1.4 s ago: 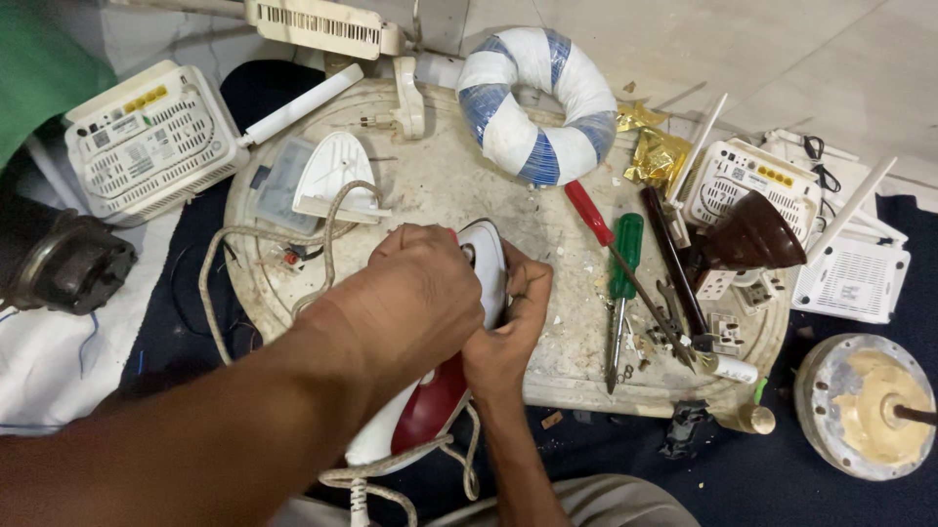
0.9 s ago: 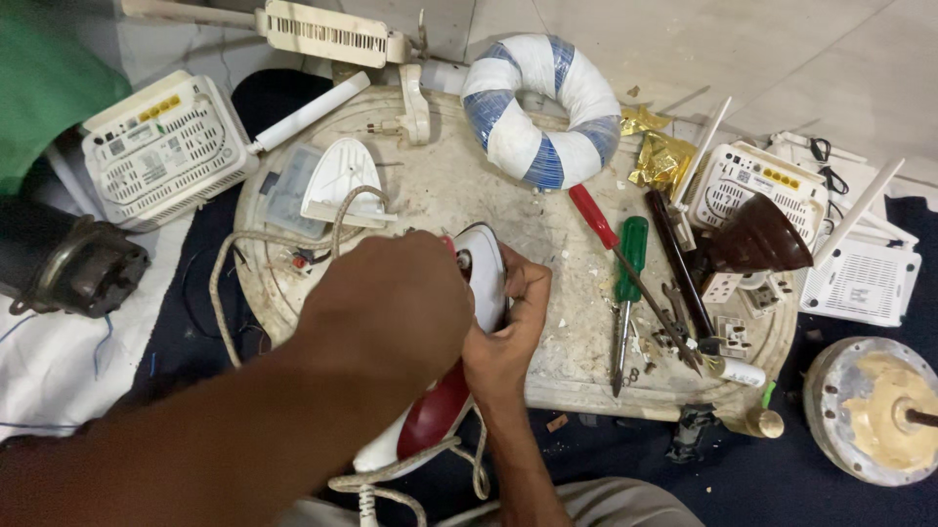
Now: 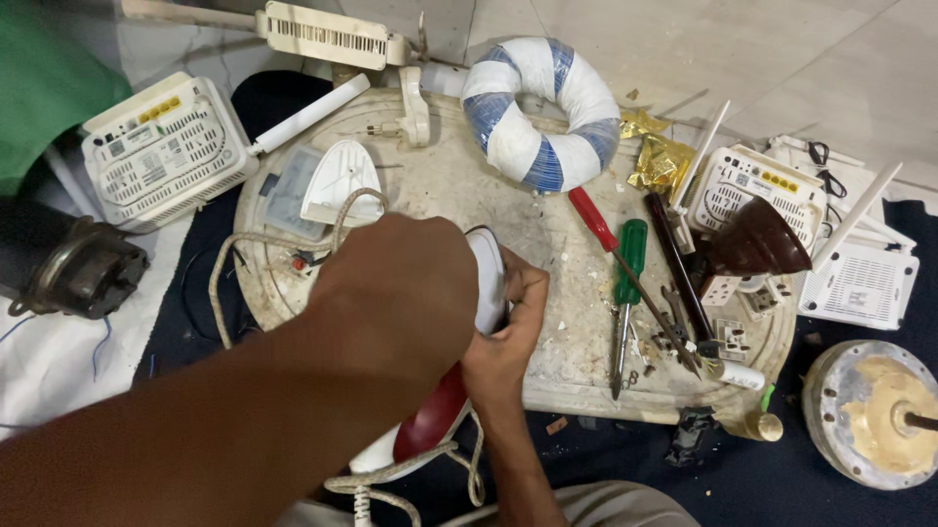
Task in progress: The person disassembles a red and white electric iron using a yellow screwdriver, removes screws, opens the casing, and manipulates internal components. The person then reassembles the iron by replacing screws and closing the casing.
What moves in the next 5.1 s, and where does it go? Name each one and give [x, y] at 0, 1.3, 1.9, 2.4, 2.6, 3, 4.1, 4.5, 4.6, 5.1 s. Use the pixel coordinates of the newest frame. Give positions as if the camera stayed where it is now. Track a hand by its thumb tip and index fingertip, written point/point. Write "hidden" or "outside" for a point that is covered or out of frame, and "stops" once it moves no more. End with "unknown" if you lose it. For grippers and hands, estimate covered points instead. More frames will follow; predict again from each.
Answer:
red and white electric iron: [437, 386] [435, 385] [433, 381] [438, 353] [447, 357] [446, 354] [442, 363] [449, 342] stops
yellow screwdriver: hidden hidden hidden [383, 266] [412, 294] [408, 285] [403, 282] [414, 271] stops
left hand: [426, 352]/[423, 302] [423, 344]/[421, 312] [402, 329]/[421, 279] [409, 275]/[380, 248] [453, 287]/[440, 262] [461, 291]/[446, 257] [459, 303]/[421, 259] [437, 271]/[439, 254] [446, 269]/[442, 245] [461, 277]/[454, 246]
right hand: [444, 301]/[492, 263] [445, 305]/[497, 294] [445, 298]/[493, 277] [470, 276]/[495, 237] [489, 271]/[500, 236] [497, 267]/[491, 243] [495, 273]/[490, 275] [497, 269]/[489, 243] [497, 268]/[490, 243] [474, 288]/[480, 255]

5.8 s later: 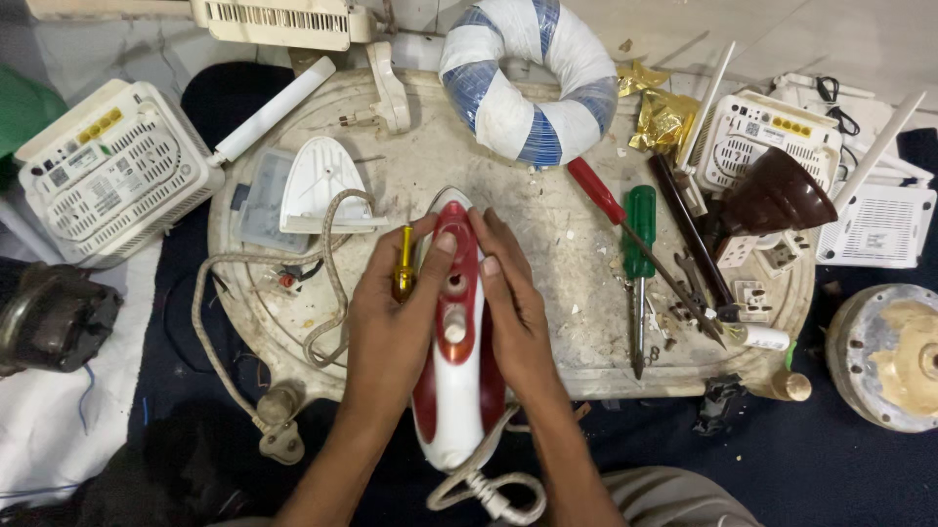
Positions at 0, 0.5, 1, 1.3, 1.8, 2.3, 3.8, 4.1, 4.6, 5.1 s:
red and white electric iron: [457, 329] [465, 311] [466, 309] [468, 313] [503, 285] [545, 289] [564, 275] [562, 280] [558, 288] [547, 281]
yellow screwdriver: [405, 263] [420, 281] [423, 308] [429, 331] [395, 322] [407, 334] [335, 234] [284, 258] [474, 404] [486, 438]
white iron cover plate: [325, 187] [325, 187] [325, 187] [325, 187] [325, 187] [325, 187] [378, 234] [394, 275] [490, 403] [467, 361]
left hand: [447, 246]/[442, 226] [439, 270]/[429, 242] [426, 324]/[419, 315] [436, 334]/[418, 328] [415, 317]/[411, 315] [422, 326]/[436, 299] [342, 244]/[353, 231] [325, 250]/[338, 232] [519, 465]/[489, 375] [552, 429]/[559, 404]
right hand: [486, 263]/[474, 220] [508, 275]/[482, 234] [555, 305]/[509, 310] [511, 397]/[500, 344] [544, 319]/[532, 312] [602, 301]/[596, 278] [639, 297]/[636, 254] [639, 298]/[627, 253] [625, 299]/[601, 273] [608, 304]/[591, 282]

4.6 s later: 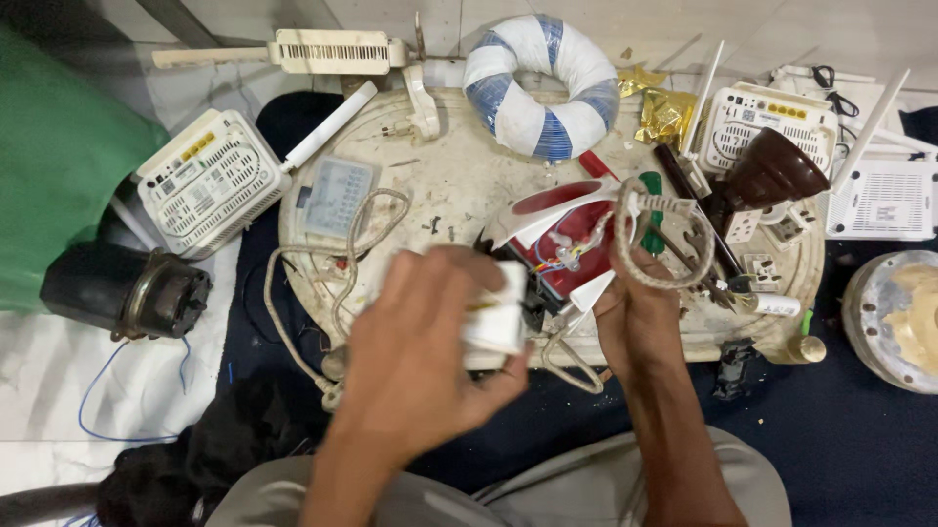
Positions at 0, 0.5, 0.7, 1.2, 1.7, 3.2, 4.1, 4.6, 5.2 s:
red and white electric iron: [560, 246] [551, 241] [558, 242] [584, 222] [567, 219] [534, 233] [555, 228] [556, 235] [567, 239]
yellow screwdriver: [481, 305] [495, 344] [517, 338] [389, 270] [458, 296] [472, 285] [432, 280] [439, 291] [471, 286]
white iron cover plate: [495, 310] [479, 287] [453, 277] [517, 279] [585, 270] [547, 291] [589, 259] [599, 261] [621, 262]
left hand: [518, 353]/[491, 280] [548, 337]/[551, 314] [535, 316]/[508, 290] [441, 246]/[437, 254] [502, 272]/[493, 275] [531, 271]/[510, 237] [445, 279]/[444, 265] [451, 302]/[436, 293] [484, 297]/[474, 287]
right hand: [616, 250]/[596, 231] [603, 256]/[589, 240] [615, 250]/[594, 233] [630, 251]/[609, 230] [650, 252]/[619, 234] [603, 258]/[572, 250] [648, 232]/[634, 207] [662, 232]/[632, 214] [682, 229]/[642, 209]

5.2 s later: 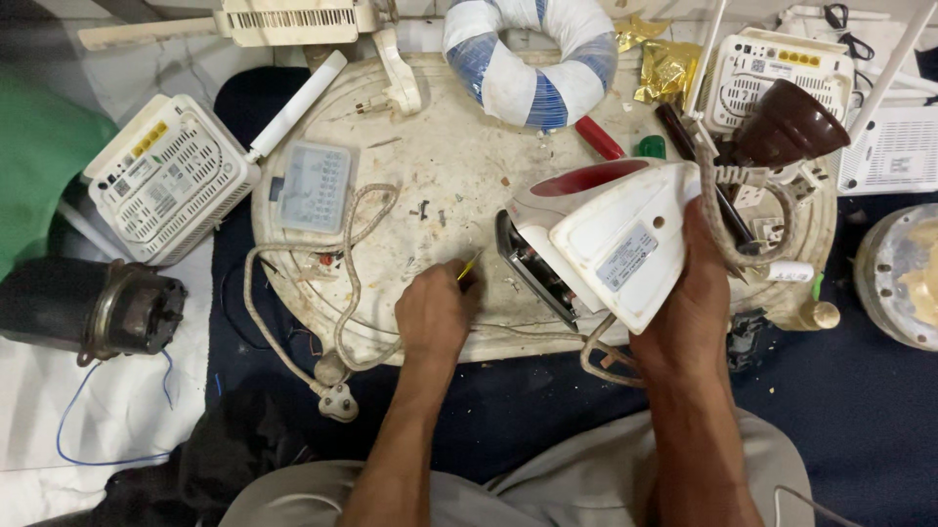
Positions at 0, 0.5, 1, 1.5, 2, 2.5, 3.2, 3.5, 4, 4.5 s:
red and white electric iron: [569, 220] [564, 219] [553, 223] [571, 225] [572, 222] [569, 227] [538, 231] [533, 228] [528, 237] [540, 235]
yellow screwdriver: [465, 271] [432, 229] [405, 264] [424, 244] [469, 224] [438, 283] [526, 282] [515, 271] [433, 266] [511, 321]
white iron cover plate: [630, 244] [629, 242] [605, 250] [637, 251] [629, 258] [592, 272] [556, 303] [553, 303] [542, 300] [558, 294]
small metal screw: hidden hidden hidden hidden hidden [496, 252] [567, 271] [563, 273] [560, 276] [575, 269]
left hand: [479, 283]/[468, 271] [421, 239]/[425, 217] [440, 253]/[439, 241] [435, 253]/[425, 240] [458, 239]/[459, 224] [476, 252]/[494, 254] [558, 285]/[554, 260] [564, 275]/[533, 254] [486, 252]/[477, 227] [528, 338]/[512, 296]
right hand: [701, 204]/[652, 181] [694, 201]/[644, 176] [672, 209]/[631, 189] [699, 202]/[649, 183] [690, 206]/[650, 191] [666, 212]/[627, 194] [608, 238]/[569, 243] [606, 239]/[563, 242] [617, 237]/[572, 234] [631, 234]/[584, 234]

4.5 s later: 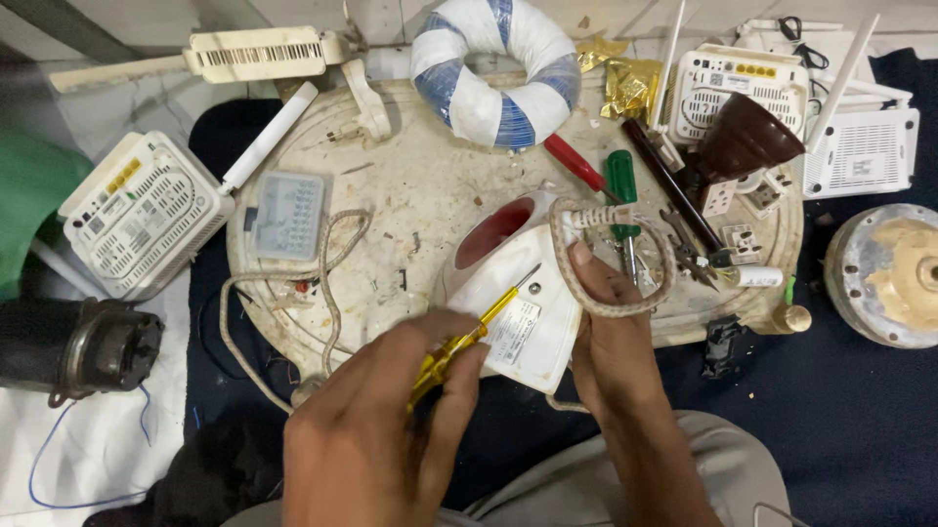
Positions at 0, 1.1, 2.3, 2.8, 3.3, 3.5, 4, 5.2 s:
red and white electric iron: [498, 256] [502, 254] [496, 249] [503, 234] [515, 225] [509, 228] [519, 229] [508, 231]
yellow screwdriver: [457, 344] [513, 335] [521, 393] [575, 301] [577, 307] [578, 310] [580, 316] [539, 351]
white iron cover plate: [519, 313] [515, 312] [498, 305] [541, 327] [558, 308] [520, 255] [539, 274] [524, 271]
small metal screw: [533, 288] [540, 294] [530, 298] hidden hidden hidden [595, 280] [571, 277]
left hand: [474, 360]/[458, 319] [496, 383]/[493, 361] [557, 381]/[535, 339] [572, 333]/[574, 252] [562, 334]/[593, 275] [626, 358]/[649, 311] [605, 368]/[613, 325] [578, 358]/[561, 302]
right hand: [584, 252]/[542, 253] [579, 255]/[538, 263] [559, 262]/[534, 263] [568, 259]/[544, 259] [595, 248]/[564, 249] [579, 249]/[554, 260] [594, 240]/[560, 233] [581, 241]/[548, 244]

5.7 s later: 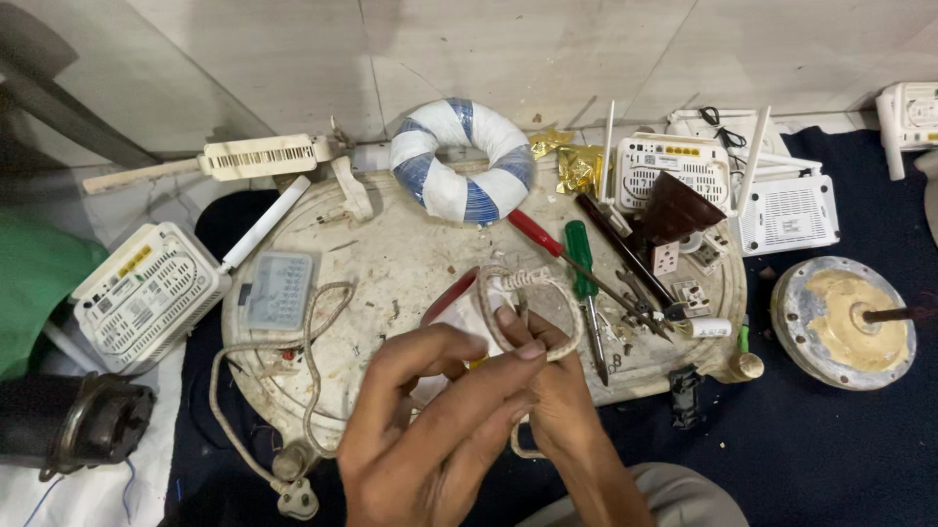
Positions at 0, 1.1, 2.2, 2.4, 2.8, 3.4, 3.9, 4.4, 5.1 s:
yellow screwdriver: [475, 363] [503, 413] [498, 402] [477, 395] [506, 396] [463, 383] [473, 368] [449, 386] [455, 389]
white iron cover plate: [462, 337] [443, 340] [470, 328] [470, 320] [433, 345] [474, 341] [468, 337] [455, 337] [475, 337]
left hand: [522, 404]/[524, 353] [515, 415]/[512, 375] [504, 399]/[506, 367] [514, 374]/[491, 343] [511, 389]/[532, 360] [506, 382]/[478, 329] [481, 383]/[479, 331] [495, 383]/[459, 339] [495, 382]/[476, 343]
right hand: [510, 317]/[490, 328] [504, 312]/[490, 330] [534, 303]/[507, 305] [527, 307]/[502, 308] [514, 330]/[501, 319] [519, 307]/[492, 316] [500, 323]/[482, 319] [496, 316]/[476, 327] [515, 305]/[487, 317]

